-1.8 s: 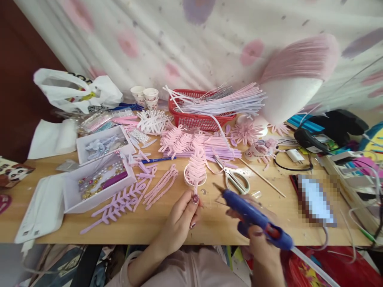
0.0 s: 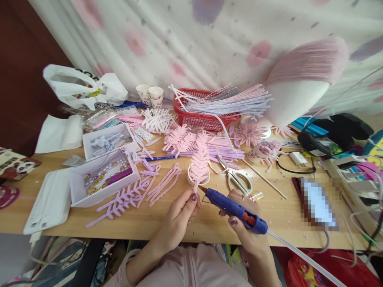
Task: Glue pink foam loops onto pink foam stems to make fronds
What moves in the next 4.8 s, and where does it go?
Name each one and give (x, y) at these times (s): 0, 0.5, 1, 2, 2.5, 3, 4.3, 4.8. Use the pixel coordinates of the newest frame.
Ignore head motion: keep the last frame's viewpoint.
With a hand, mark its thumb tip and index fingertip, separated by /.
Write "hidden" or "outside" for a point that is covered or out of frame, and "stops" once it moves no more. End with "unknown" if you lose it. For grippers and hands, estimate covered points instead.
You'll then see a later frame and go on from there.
blue hot glue gun: (237, 211) (275, 190) (274, 194) stops
pink foam frond: (199, 167) (186, 164) (179, 158) (167, 157) (178, 151) (186, 152) (173, 156) (187, 158)
short pink foam strip: hidden hidden hidden (205, 161) (191, 175) (203, 176) (199, 185) (211, 176)
left hand: (196, 193)/(197, 209) (189, 190)/(190, 204) (184, 183)/(187, 193) (170, 188)/(176, 198) (185, 183)/(192, 192) (199, 181)/(201, 187) (190, 182)/(192, 180) (191, 183)/(195, 193)
right hand: (228, 217)/(224, 220) (268, 185)/(265, 196) (262, 225)/(279, 245) (204, 166)/(206, 168) (194, 181)/(192, 173) (212, 182)/(207, 171) (206, 185)/(205, 190) (218, 175)/(216, 178)

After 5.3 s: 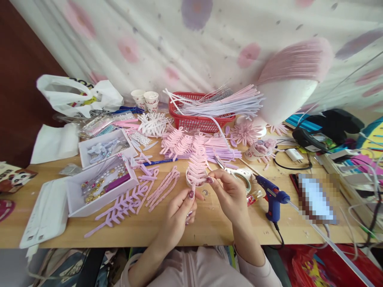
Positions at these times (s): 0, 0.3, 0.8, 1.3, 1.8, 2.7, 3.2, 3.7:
right hand: (208, 177)/(207, 183) (207, 176)/(205, 183) (209, 177)/(208, 184) (209, 178)/(207, 177) (205, 179)/(203, 181) (229, 177)/(218, 157) (223, 177)/(212, 159) (224, 179)/(211, 164)

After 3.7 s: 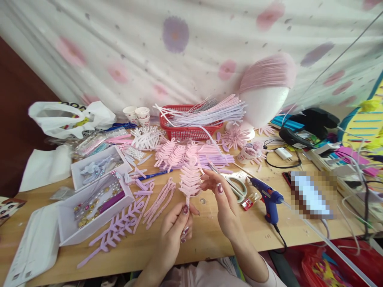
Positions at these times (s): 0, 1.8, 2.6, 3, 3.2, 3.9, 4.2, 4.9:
blue hot glue gun: (267, 193) (267, 193) (247, 208) (213, 211) (215, 212) (216, 212) (215, 212) (271, 192)
pink foam frond: (190, 179) (170, 175) (185, 170) (169, 174) (173, 174) (176, 176) (176, 176) (172, 175)
left hand: (188, 204)/(194, 217) (178, 198)/(184, 203) (183, 198)/(189, 210) (175, 202)/(181, 210) (176, 203)/(183, 212) (180, 203)/(185, 215) stops
right hand: (215, 186)/(203, 173) (275, 216)/(297, 234) (237, 214)/(231, 213) (201, 219)/(206, 218) (200, 220)/(209, 219) (201, 219)/(215, 220) (200, 220)/(214, 220) (264, 187)/(263, 197)

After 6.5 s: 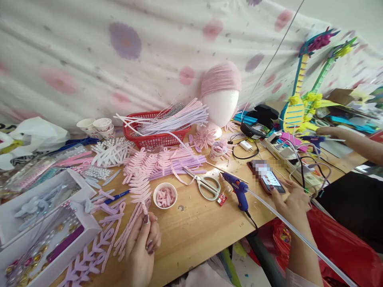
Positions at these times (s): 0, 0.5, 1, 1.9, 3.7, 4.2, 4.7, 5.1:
pink foam frond: (140, 188) (141, 194) (143, 196) (142, 199) (143, 206) (140, 207) (137, 210) (137, 209)
left hand: (152, 215)/(155, 220) (150, 228)/(155, 233) (152, 225)/(157, 231) (155, 226)/(160, 231) (153, 235)/(159, 240) (153, 238)/(158, 239) (148, 241)/(156, 242) (146, 242)/(158, 241)
right hand: (272, 188)/(279, 182) (282, 198)/(290, 196) (267, 196)/(276, 193) (265, 195)/(288, 185) unknown

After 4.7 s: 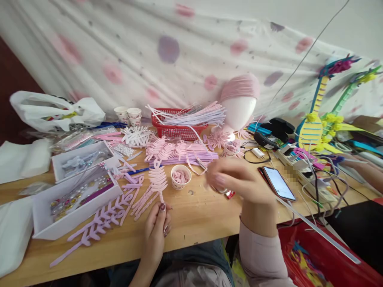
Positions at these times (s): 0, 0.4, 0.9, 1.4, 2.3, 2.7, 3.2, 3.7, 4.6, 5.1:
pink foam frond: (158, 179) (158, 179) (157, 178) (177, 189) (173, 180) (143, 198) (138, 194) (134, 196) (153, 182) (147, 184)
short pink foam strip: hidden hidden (184, 165) (202, 213) (190, 221) (184, 225) (182, 220) (176, 214) (186, 208) (184, 206)
left hand: (165, 204)/(169, 211) (163, 204)/(170, 211) (166, 204)/(171, 211) (198, 217)/(200, 223) (193, 209)/(188, 210) (183, 207)/(176, 211) (175, 202)/(172, 211) (169, 201)/(170, 209) (168, 203)/(174, 206) (168, 206)/(175, 214)

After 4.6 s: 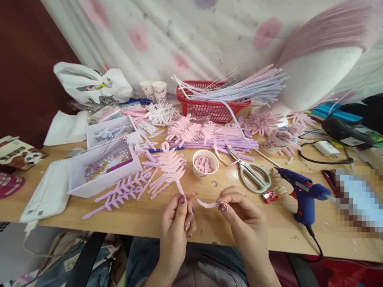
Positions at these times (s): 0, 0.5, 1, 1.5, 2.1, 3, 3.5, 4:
pink foam frond: (171, 165) (163, 166) (168, 170) (167, 171) (165, 168) (197, 172) (204, 177) (205, 178)
short pink foam strip: (208, 205) (205, 202) (208, 209) (208, 210) (212, 201) (211, 198) (211, 193) (210, 195)
left hand: (186, 193)/(193, 197) (185, 198)/(193, 208) (191, 209)/(197, 217) (190, 212)/(196, 215) (187, 204)/(190, 207) (204, 206)/(207, 219) (206, 211)/(212, 226) (205, 214)/(213, 228)
right hand: (219, 201)/(219, 206) (215, 198)/(215, 202) (217, 204)/(217, 210) (217, 206)/(218, 213) (223, 200)/(223, 206) (225, 197)/(223, 198) (217, 193)/(215, 195) (216, 194)/(215, 199)

